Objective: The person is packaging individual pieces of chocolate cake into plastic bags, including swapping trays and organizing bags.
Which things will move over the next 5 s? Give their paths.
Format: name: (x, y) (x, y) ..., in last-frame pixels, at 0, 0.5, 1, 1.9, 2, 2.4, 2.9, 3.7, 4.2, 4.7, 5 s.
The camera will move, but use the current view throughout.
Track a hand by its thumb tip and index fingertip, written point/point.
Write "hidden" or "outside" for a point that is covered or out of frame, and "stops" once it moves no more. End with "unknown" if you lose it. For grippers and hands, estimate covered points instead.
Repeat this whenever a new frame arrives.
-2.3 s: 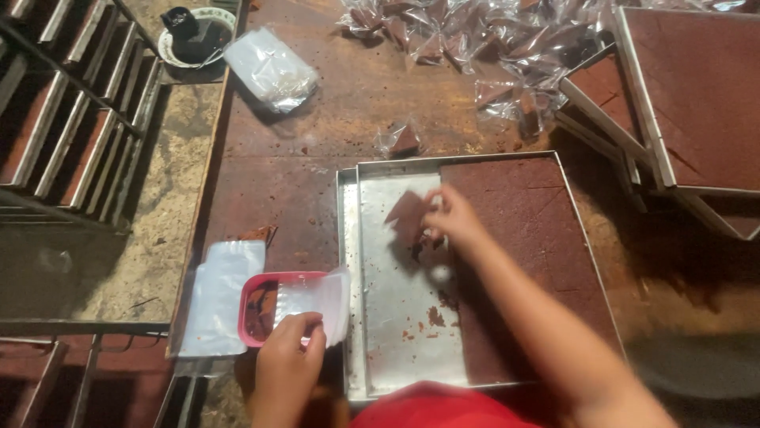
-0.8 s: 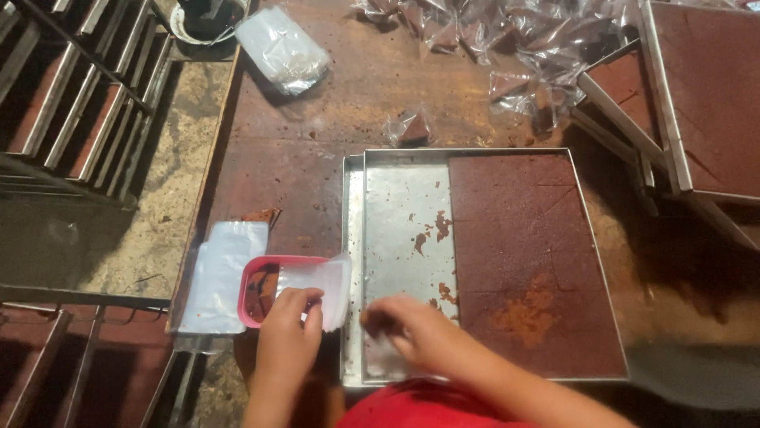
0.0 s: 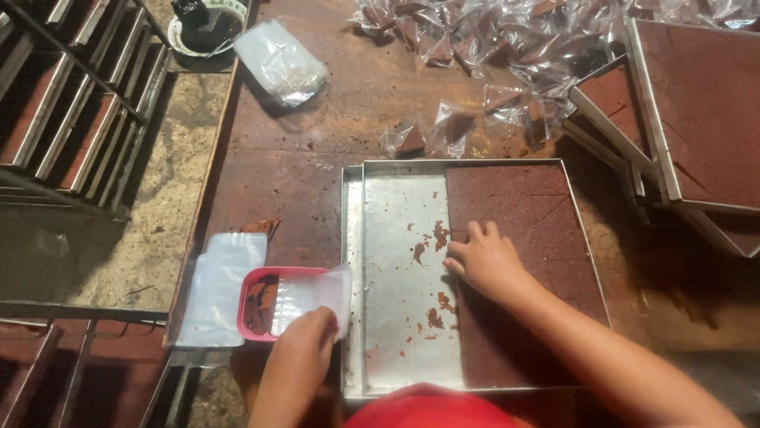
triangular chocolate cake piece: (455, 127) (475, 99) (475, 99) (475, 99) (475, 99) (475, 99) (475, 99) hidden hidden hidden hidden
triangular chocolate cake piece: (465, 250) (430, 253) (453, 193) hidden hidden hidden hidden hidden hidden hidden hidden
triangular chocolate cake piece: hidden hidden hidden (365, 284) (388, 282) hidden hidden hidden hidden hidden hidden
triangular chocolate cake piece: hidden hidden hidden (470, 219) (470, 219) (463, 221) (425, 272) hidden hidden hidden hidden
triangular chocolate cake piece: hidden hidden hidden hidden hidden hidden (413, 296) (420, 283) (367, 289) (470, 181) hidden
clear plastic bag: (451, 128) (476, 100) (476, 100) (476, 100) (476, 100) hidden hidden hidden hidden hidden hidden
clear plastic bag: (321, 300) (322, 296) (452, 202) hidden hidden hidden hidden hidden hidden hidden hidden
clear plastic bag: hidden hidden (321, 294) (350, 278) (394, 291) hidden hidden hidden hidden hidden hidden
clear plastic bag: hidden hidden hidden hidden hidden hidden hidden (323, 297) (323, 290) (480, 164) hidden
left hand: (329, 332)/(327, 334) (334, 321)/(338, 288) (349, 315)/(356, 298) (382, 320)/(386, 278) (403, 347)/(420, 300) (327, 328)/(325, 332) (336, 320)/(340, 312) (322, 332)/(328, 330) (333, 313)/(339, 272) (337, 327)/(337, 314) (331, 316)/(325, 316)
right hand: (446, 262)/(457, 256) (461, 279)/(436, 250) (468, 242)/(459, 189) (392, 326)/(374, 293) (407, 304)/(408, 324) (462, 232)/(455, 229) (433, 286)/(431, 275) (444, 270)/(423, 222) (395, 312)/(368, 284) (475, 222)/(480, 178) (446, 292)/(468, 287)

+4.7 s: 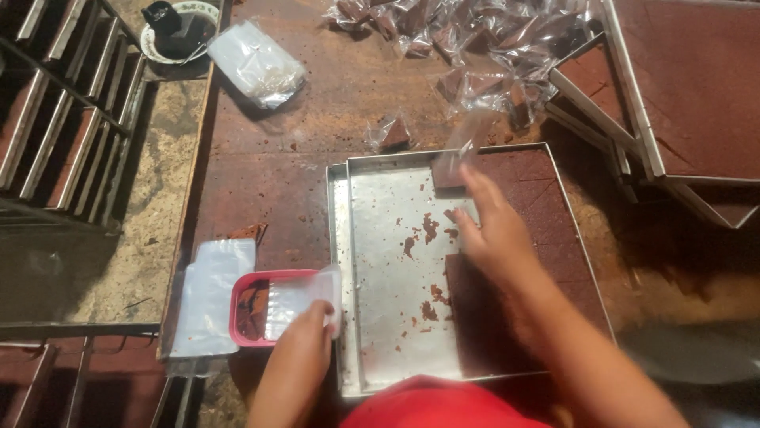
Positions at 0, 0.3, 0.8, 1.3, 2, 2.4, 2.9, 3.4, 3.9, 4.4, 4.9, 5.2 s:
triangular chocolate cake piece: (459, 270) (458, 271) (374, 320) (430, 168) hidden hidden hidden hidden hidden hidden hidden hidden
triangular chocolate cake piece: hidden hidden (472, 278) (449, 276) (417, 274) (353, 315) hidden hidden hidden hidden hidden hidden
triangular chocolate cake piece: hidden hidden hidden hidden hidden (465, 309) (460, 311) (456, 313) (387, 311) (390, 317) (423, 233) (441, 184)
clear plastic bag: (313, 295) (312, 297) (330, 296) (430, 159) hidden hidden hidden hidden hidden hidden hidden hidden
clear plastic bag: hidden hidden hidden (312, 298) (312, 297) (314, 297) (412, 349) hidden hidden hidden hidden hidden
clear plastic bag: hidden hidden hidden hidden hidden hidden hidden (313, 295) (338, 292) (327, 291) (393, 354) (446, 197)
left hand: (329, 326)/(329, 313) (321, 316)/(316, 317) (342, 324)/(350, 280) (337, 321)/(330, 311) (318, 321)/(324, 307) (332, 336)/(341, 275) (386, 358)/(410, 330) (336, 319)/(339, 313) (371, 333)/(379, 282) (356, 329)/(360, 274) (376, 340)/(386, 292) (366, 321)/(374, 289)
right hand: (458, 211)/(460, 166) (437, 283)/(459, 275) (398, 339)/(375, 322) (470, 263)/(447, 199) (448, 289)/(428, 263) (395, 349)/(354, 316) (413, 327)/(412, 348) (440, 339)/(457, 315) (395, 319)/(388, 300) (424, 324)/(425, 312) (393, 368)/(386, 358) (475, 225)/(480, 206)

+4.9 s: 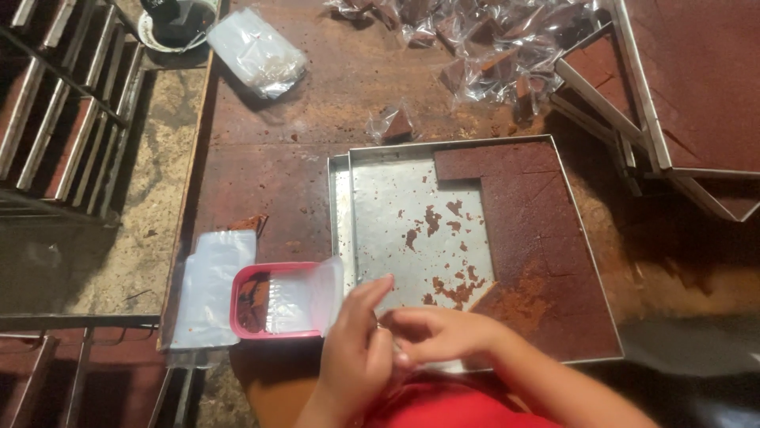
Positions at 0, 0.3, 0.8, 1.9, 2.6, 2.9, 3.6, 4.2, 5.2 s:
triangular chocolate cake piece: (428, 222) (448, 173) hidden hidden hidden hidden hidden hidden hidden
triangular chocolate cake piece: hidden hidden (472, 344) (469, 339) (403, 291) hidden hidden hidden hidden
triangular chocolate cake piece: hidden hidden hidden hidden hidden (490, 354) (373, 302) hidden hidden
triangular chocolate cake piece: hidden hidden (450, 165) (450, 165) (450, 165) (450, 165) (450, 165) (449, 162) (369, 267)
clear plastic bag: (395, 345) (451, 187) hidden hidden hidden hidden hidden hidden hidden
clear plastic bag: hidden hidden hidden (310, 289) (419, 322) hidden hidden hidden hidden
clear plastic bag: hidden hidden hidden hidden hidden (312, 292) (343, 283) hidden hidden
clear plastic bag: hidden hidden hidden hidden hidden hidden hidden (313, 289) (382, 274)
left hand: (378, 331)/(388, 283) (368, 312)/(376, 279) (310, 327)/(320, 308) (314, 318)/(320, 302) (415, 352)/(425, 318) (314, 330)/(318, 332) (357, 318)/(367, 270) (320, 321)/(320, 325) (404, 329)/(419, 293)
right hand: (395, 358)/(387, 349) (480, 216)/(485, 197) (492, 306)/(486, 297) (468, 361)/(455, 327) (421, 318)/(419, 334) (499, 303)/(467, 272) (413, 324)/(385, 304) (463, 204)/(426, 171) (386, 292)/(409, 320)

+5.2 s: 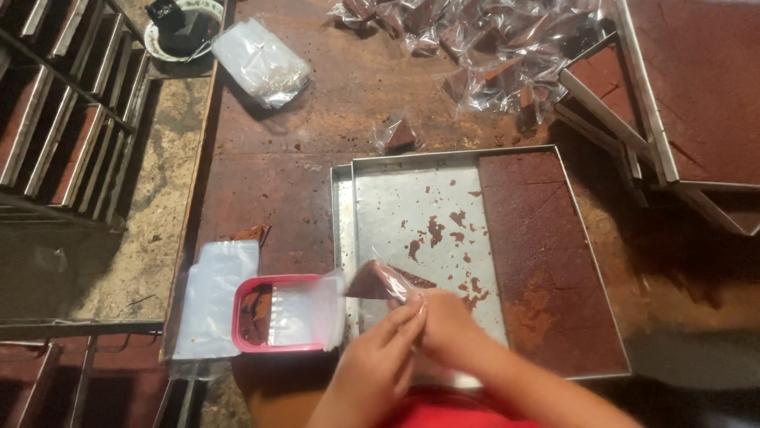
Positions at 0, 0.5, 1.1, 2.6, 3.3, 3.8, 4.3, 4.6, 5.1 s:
triangular chocolate cake piece: hidden hidden hidden hidden (460, 308) (362, 291) hidden hidden hidden
triangular chocolate cake piece: hidden hidden hidden (446, 216) (395, 246) (395, 246) (393, 246) (359, 280) (417, 207)
triangular chocolate cake piece: hidden hidden hidden (446, 255) (396, 311) stops
triangular chocolate cake piece: hidden hidden hidden (452, 289) (406, 340) stops
clear plastic bag: hidden (315, 301) (406, 301) hidden hidden hidden hidden hidden hidden
clear plastic bag: hidden hidden hidden hidden (316, 300) (374, 294) hidden hidden hidden
clear plastic bag: hidden hidden hidden hidden hidden hidden (315, 304) (317, 308) (424, 195)
left hand: (408, 344)/(422, 308) (321, 325)/(323, 321) (409, 349)/(423, 314) (408, 359)/(411, 341) (324, 324)/(327, 316) (393, 344)/(409, 304) (333, 333)/(327, 330) (307, 321)/(318, 297) (341, 322)/(343, 303)
right hand: (389, 305)/(413, 334) (393, 301)/(374, 275) (410, 298)/(387, 274) (442, 224)/(463, 209) (447, 304)/(452, 273) (389, 316)/(401, 322) (382, 262)/(400, 237) (386, 300)/(356, 274) (427, 240)/(423, 188)

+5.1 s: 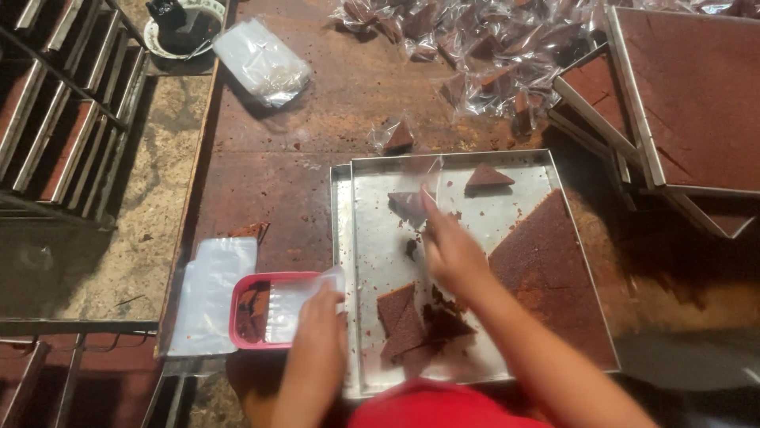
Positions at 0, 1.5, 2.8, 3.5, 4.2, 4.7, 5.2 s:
triangular chocolate cake piece: (397, 306) (395, 323) (454, 113) (492, 120) stops
triangular chocolate cake piece: (403, 338) hidden (409, 345) (411, 280) (427, 225) hidden hidden
triangular chocolate cake piece: hidden hidden hidden (454, 331) (454, 331) (446, 279) (404, 290)
clear plastic bag: hidden (317, 297) (454, 111) (492, 118) stops
clear plastic bag: hidden hidden (316, 295) (315, 297) (440, 240) hidden hidden
clear plastic bag: hidden hidden hidden hidden hidden (316, 295) (407, 305)
left hand: (341, 318)/(343, 299) (321, 323)/(324, 314) (318, 324)/(321, 317) (329, 327)/(333, 323) (340, 317)/(349, 297) (329, 324)/(337, 303) (389, 344)/(409, 310)
right hand: (428, 237)/(424, 186) (390, 339)/(387, 319) (407, 352)/(381, 346) (435, 302)/(417, 273) (445, 272)/(440, 235) (453, 298)/(434, 270) (406, 295)/(385, 288)

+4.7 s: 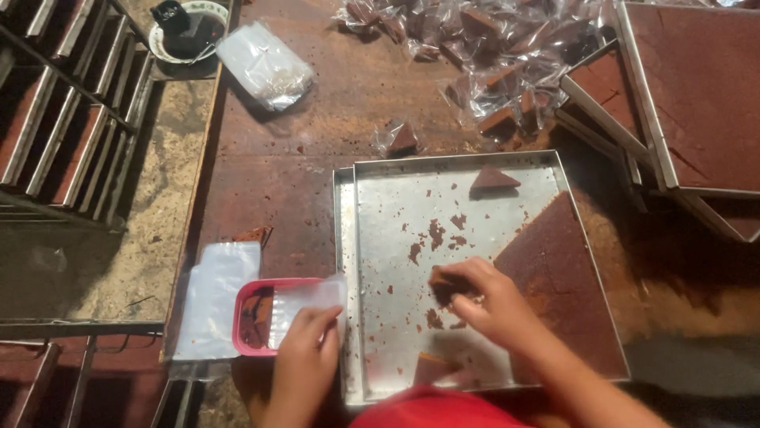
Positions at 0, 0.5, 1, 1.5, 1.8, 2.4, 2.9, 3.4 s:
triangular chocolate cake piece: (449, 284) (405, 296) hidden hidden hidden hidden hidden hidden
triangular chocolate cake piece: (435, 367) (435, 367) (408, 371) (383, 311) (423, 280) hidden hidden hidden
triangular chocolate cake piece: (493, 180) (493, 180) (493, 180) (493, 180) (493, 180) (397, 242) (371, 283) hidden
clear plastic bag: (318, 300) (409, 311) hidden hidden hidden hidden hidden hidden
clear plastic bag: hidden hidden (318, 308) (336, 299) (420, 271) hidden hidden hidden
clear plastic bag: hidden hidden hidden hidden hidden (318, 305) (385, 296) hidden
left hand: (331, 329)/(339, 308) (391, 351)/(410, 316) (310, 335)/(319, 321) (360, 327)/(369, 282) (383, 341)/(387, 319) (310, 316)/(316, 305) (389, 348)/(400, 314) (335, 340)/(329, 334)
right hand: (457, 303)/(437, 274) (407, 301)/(387, 293) (420, 385)/(427, 377) (390, 333)/(361, 304) (420, 288)/(406, 294) (419, 249)/(394, 236) (397, 304)/(383, 284) (537, 251)/(505, 241)

